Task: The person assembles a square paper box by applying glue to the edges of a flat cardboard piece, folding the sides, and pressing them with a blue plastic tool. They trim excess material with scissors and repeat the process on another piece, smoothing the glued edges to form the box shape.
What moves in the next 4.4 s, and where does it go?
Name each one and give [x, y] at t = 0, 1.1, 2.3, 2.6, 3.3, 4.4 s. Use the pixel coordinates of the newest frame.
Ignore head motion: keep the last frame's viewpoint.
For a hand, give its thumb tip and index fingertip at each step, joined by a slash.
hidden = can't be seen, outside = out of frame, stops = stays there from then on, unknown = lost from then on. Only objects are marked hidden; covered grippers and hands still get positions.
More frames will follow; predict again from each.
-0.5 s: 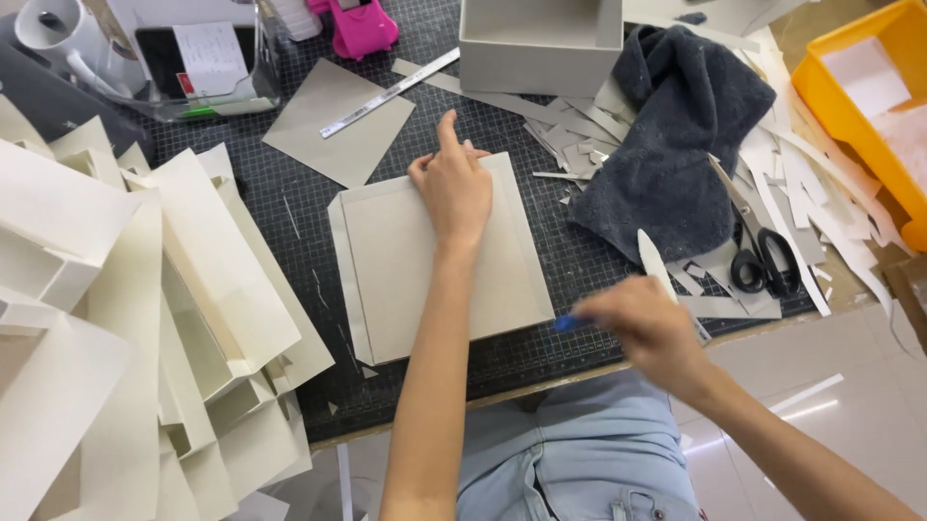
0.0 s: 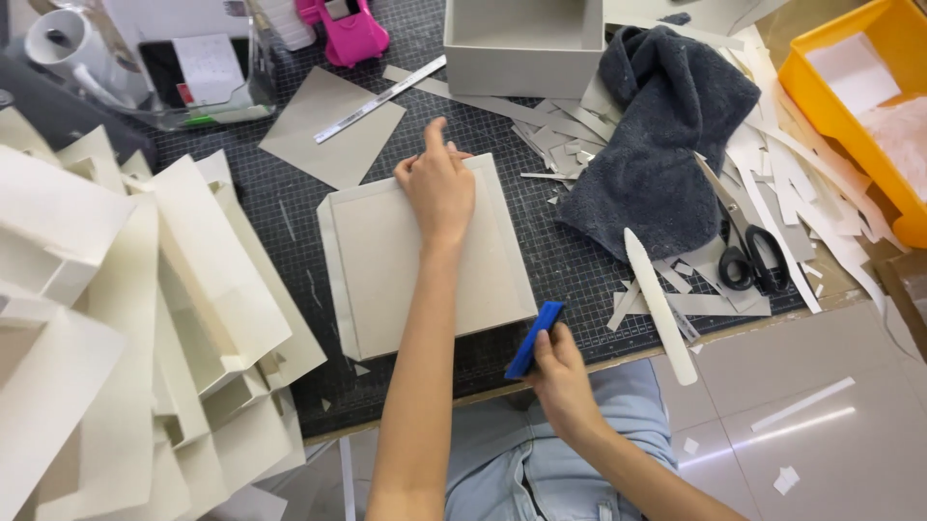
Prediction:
blue plastic scraper: [535, 340] [539, 143] [538, 291] [539, 290] [509, 138] [500, 162]
square paper-covered cardboard panel: [426, 258] [451, 260] [438, 272] [439, 270] [442, 281] [455, 279]
left hand: [449, 150]/[447, 121] [471, 248]/[466, 274] [474, 155]/[470, 180] [475, 155]/[469, 179] [464, 166]/[470, 180] [508, 203]/[452, 126]
right hand: [541, 332]/[534, 342] [536, 106]/[544, 99] [546, 302]/[535, 262] [544, 300]/[534, 257] [509, 127]/[511, 95] [498, 173]/[490, 147]

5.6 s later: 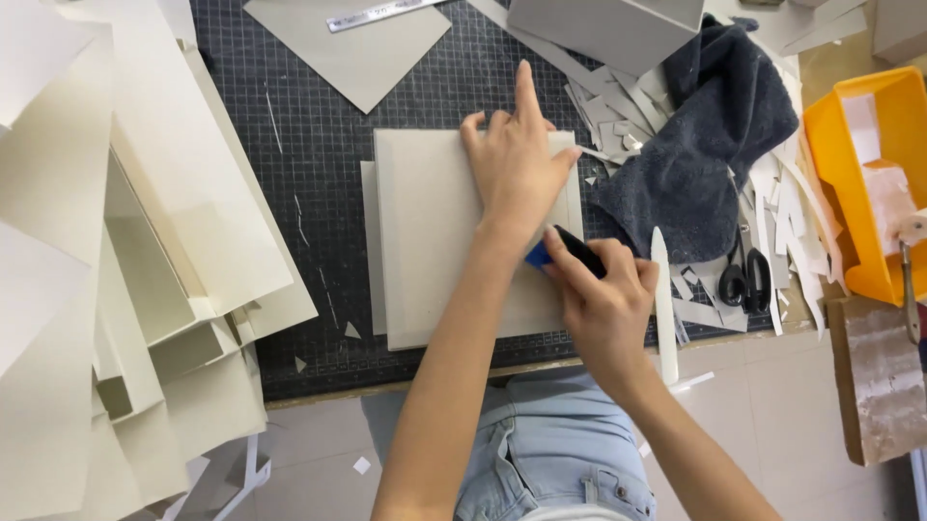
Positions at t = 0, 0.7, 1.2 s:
blue plastic scraper: [561, 252] [602, 275] [604, 279]
right hand: [556, 259]/[550, 232] [595, 282]/[597, 252] [604, 276]/[596, 253]

